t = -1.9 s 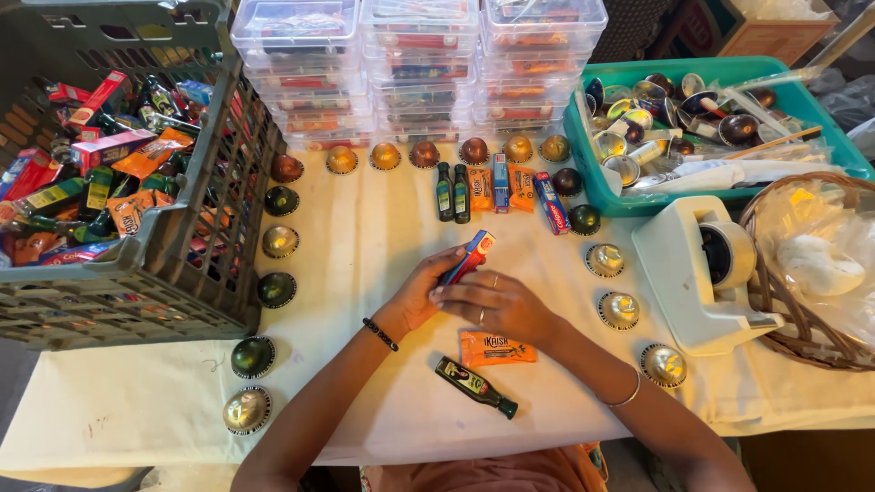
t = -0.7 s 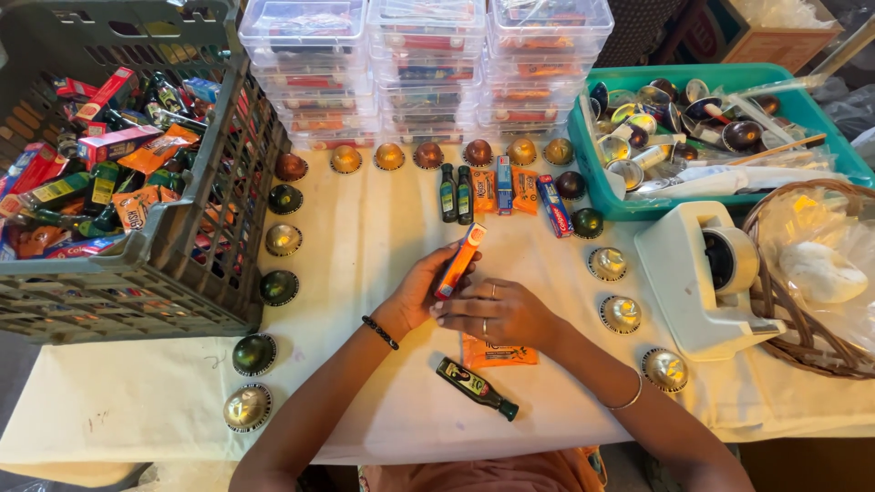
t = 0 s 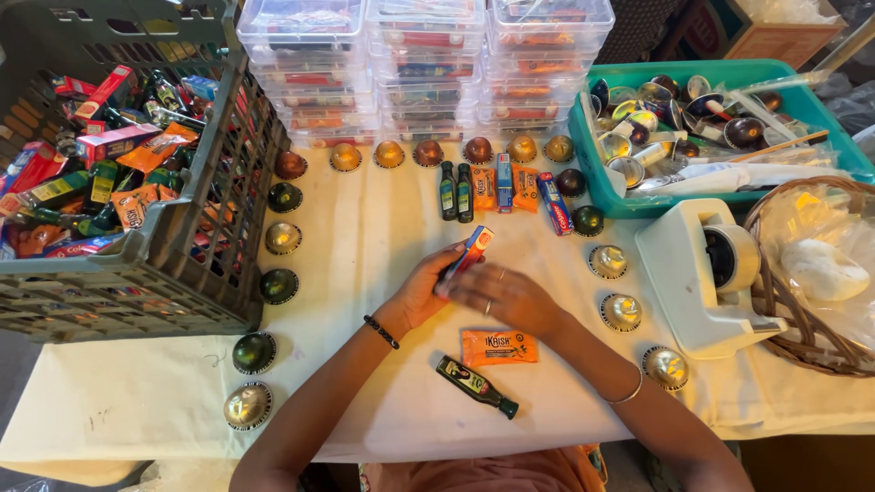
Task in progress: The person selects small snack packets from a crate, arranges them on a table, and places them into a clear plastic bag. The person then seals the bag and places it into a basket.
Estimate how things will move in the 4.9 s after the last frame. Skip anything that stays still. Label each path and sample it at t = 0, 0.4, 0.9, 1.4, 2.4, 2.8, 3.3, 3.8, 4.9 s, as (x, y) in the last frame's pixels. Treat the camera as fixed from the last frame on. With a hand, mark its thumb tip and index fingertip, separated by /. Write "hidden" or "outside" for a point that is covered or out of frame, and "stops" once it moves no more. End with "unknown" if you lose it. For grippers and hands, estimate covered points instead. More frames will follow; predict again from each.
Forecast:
small brownish wiping cloth: hidden (452, 276) (480, 246) (469, 258) (448, 283) hidden hidden hidden hidden
right hand: (474, 303)/(448, 295) (483, 292)/(456, 275) (490, 268)/(477, 250) (496, 272)/(478, 256) (472, 300)/(446, 294) (482, 297)/(458, 283) (478, 299)/(457, 292) (485, 275)/(464, 258) (480, 284)/(459, 273)

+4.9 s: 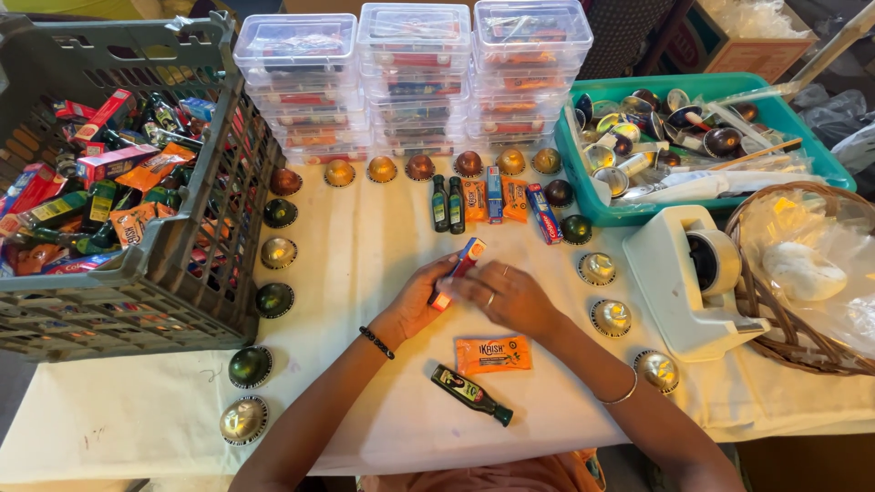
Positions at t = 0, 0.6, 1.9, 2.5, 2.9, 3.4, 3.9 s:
small brownish wiping cloth: hidden hidden (444, 299) (455, 281) (461, 269) (469, 254) (485, 242)
right hand: (471, 294)/(449, 284) (452, 317)/(436, 308) (464, 305)/(440, 291) (461, 312)/(440, 300) (481, 281)/(471, 264) (484, 276)/(465, 254) (494, 266)/(486, 250)

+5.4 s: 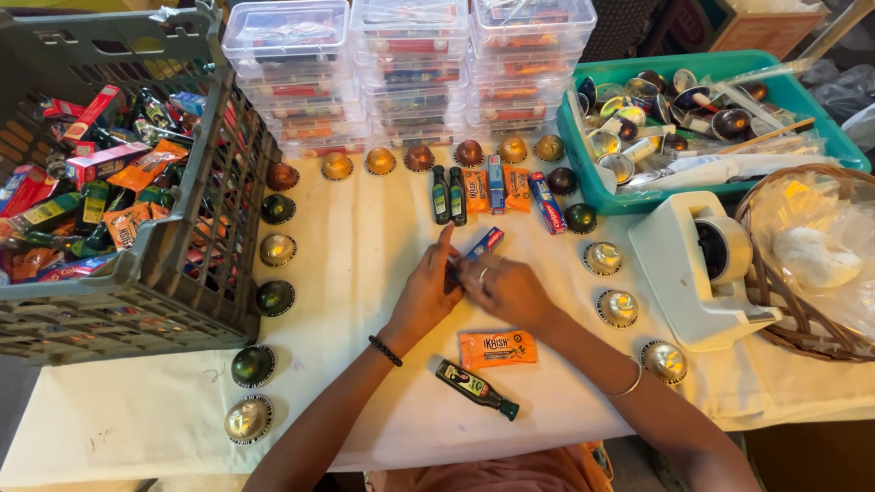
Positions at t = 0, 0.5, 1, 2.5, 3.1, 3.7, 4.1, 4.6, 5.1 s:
small red and blue toothpaste box: (476, 253) (472, 260) (368, 212) (409, 197) stops
orange sachet: (498, 347) (498, 347) (498, 347) (449, 271) (492, 241) (488, 249) (484, 255) (480, 258) (478, 274)
small brownish wiping cloth: hidden hidden hidden hidden hidden (524, 238) (519, 260) (510, 263) (500, 264)
left hand: (458, 289)/(451, 225) (470, 288)/(458, 222) (383, 254)/(364, 216) (453, 287)/(445, 255) (470, 284)/(470, 273) (471, 277)/(467, 272) (472, 278)/(465, 264) (473, 276)/(467, 258) (472, 275)/(453, 228)
right hand: (469, 285)/(464, 275) (492, 253)/(491, 249) (491, 252)/(489, 238) (469, 275)/(461, 262) (482, 275)/(471, 258) (515, 232)/(521, 245) (510, 239)/(516, 260) (499, 241)/(488, 249) (496, 246)/(492, 248)

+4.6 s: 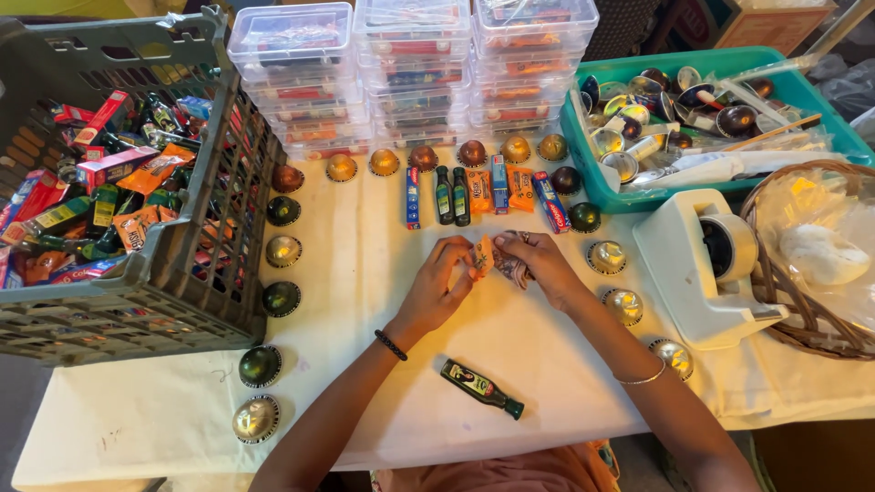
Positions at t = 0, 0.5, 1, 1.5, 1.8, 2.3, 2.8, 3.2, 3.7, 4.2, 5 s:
orange sachet: (481, 257) (480, 274) (484, 273) (407, 278) stops
small dark green bottle: (480, 387) (480, 387) (480, 387) (480, 387) (487, 371) (469, 277) (477, 260) (483, 253) (465, 251) (481, 251) (466, 256)
small brownish wiping cloth: (513, 262) (502, 263) (498, 252) (505, 246) (507, 239) (480, 255) (502, 239) (523, 242) (550, 246) stops
small clear plastic bag: hidden hidden hidden hidden hidden hidden hidden hidden outside (666, 259) (455, 235)
left hand: (475, 275)/(469, 257) (474, 274)/(455, 228) (475, 279)/(467, 241) (471, 292)/(469, 274) (466, 379)/(490, 360) (471, 290)/(454, 232) (472, 271)/(460, 238) (455, 274)/(468, 254) (457, 276)/(468, 261) (464, 260)/(472, 245) (454, 264)/(433, 256)
right hand: (501, 240)/(491, 248) (498, 245)/(494, 248) (494, 243)/(498, 237) (507, 234)/(508, 232) (509, 227)/(510, 222) (483, 269)/(480, 258) (501, 236)/(502, 228) (527, 245)/(540, 228) outside (674, 225)/(658, 228) (449, 268)/(469, 242)

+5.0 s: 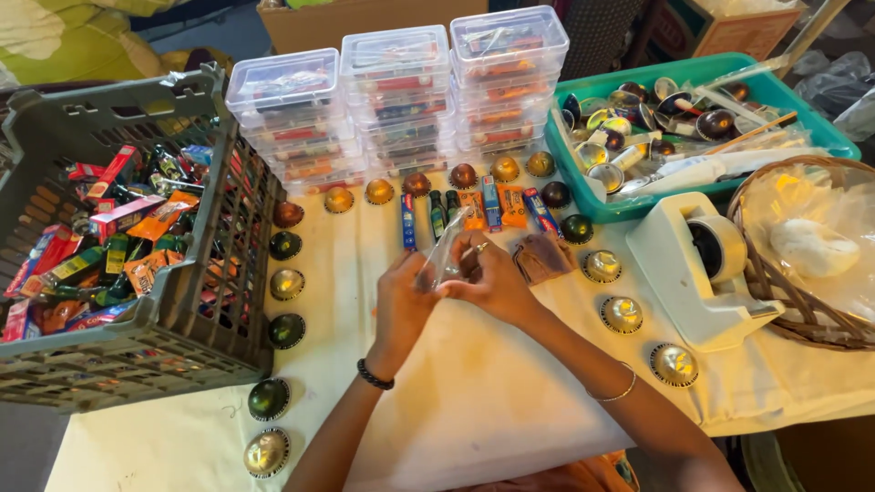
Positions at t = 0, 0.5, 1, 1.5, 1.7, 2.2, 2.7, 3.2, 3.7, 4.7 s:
orange sachet: (397, 299) (397, 299) (397, 299) (397, 299) (397, 299) (397, 299) (397, 299) (397, 299) (401, 301) (494, 217)
small dark green bottle: (458, 274) (450, 278) (463, 277) (434, 266) (431, 265) (428, 249) (435, 242) (384, 283) (426, 291) (426, 291)
small clear plastic bag: (443, 254) (422, 234) (402, 257) (391, 251) (401, 238) (420, 242) (440, 242) (382, 280) (430, 296) (430, 296)
left hand: (445, 283)/(424, 276) (407, 258)/(395, 258) (400, 278)/(404, 267) (403, 273)/(405, 249) (412, 278)/(412, 249) (440, 286)/(432, 254) (454, 296)/(455, 260) (329, 245)/(354, 233) (382, 284)/(378, 261) (410, 306)/(403, 274)
right hand: (440, 287)/(457, 260) (455, 263)/(450, 255) (495, 265)/(488, 262) (461, 274)/(459, 263) (455, 285)/(452, 278) (453, 294)/(447, 282) (463, 270)/(465, 261) (463, 282)/(454, 261) (460, 296)/(451, 292) (526, 227)/(525, 226)

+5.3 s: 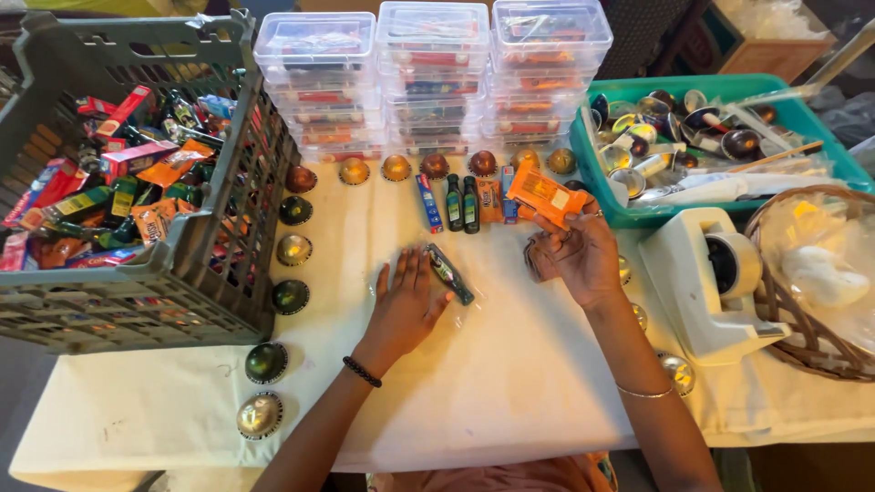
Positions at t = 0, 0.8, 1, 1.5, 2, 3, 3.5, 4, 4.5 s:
small red and blue toothpaste box: (429, 202) (429, 202) (429, 202) (429, 202) (429, 202) (429, 202) (428, 197) (493, 273) (477, 325)
orange sachet: (545, 197) (541, 204) (541, 205) (521, 230) (473, 334) (410, 276) stops
small dark green bottle: (448, 273) (447, 268) (442, 265) (434, 255) (435, 263) stops
small clear plastic bag: (444, 279) (427, 267) (422, 265) (419, 263) (424, 278) (420, 278) (428, 278) (411, 277) (419, 282)
left hand: (449, 298)/(423, 253) (482, 308)/(456, 260) (476, 301)/(454, 268) (460, 298)/(456, 269) (433, 316)/(429, 300) (450, 329)/(443, 305) (445, 316)/(421, 284) (461, 351)/(440, 323) (453, 347)/(454, 326)
right hand: (574, 217)/(574, 197) (570, 224)/(565, 193) (570, 224)/(564, 195) (544, 236)/(547, 213) (498, 351)/(484, 338) (458, 334)/(444, 321) (431, 220)/(436, 196) (515, 284)/(519, 269) (497, 337)/(497, 321)

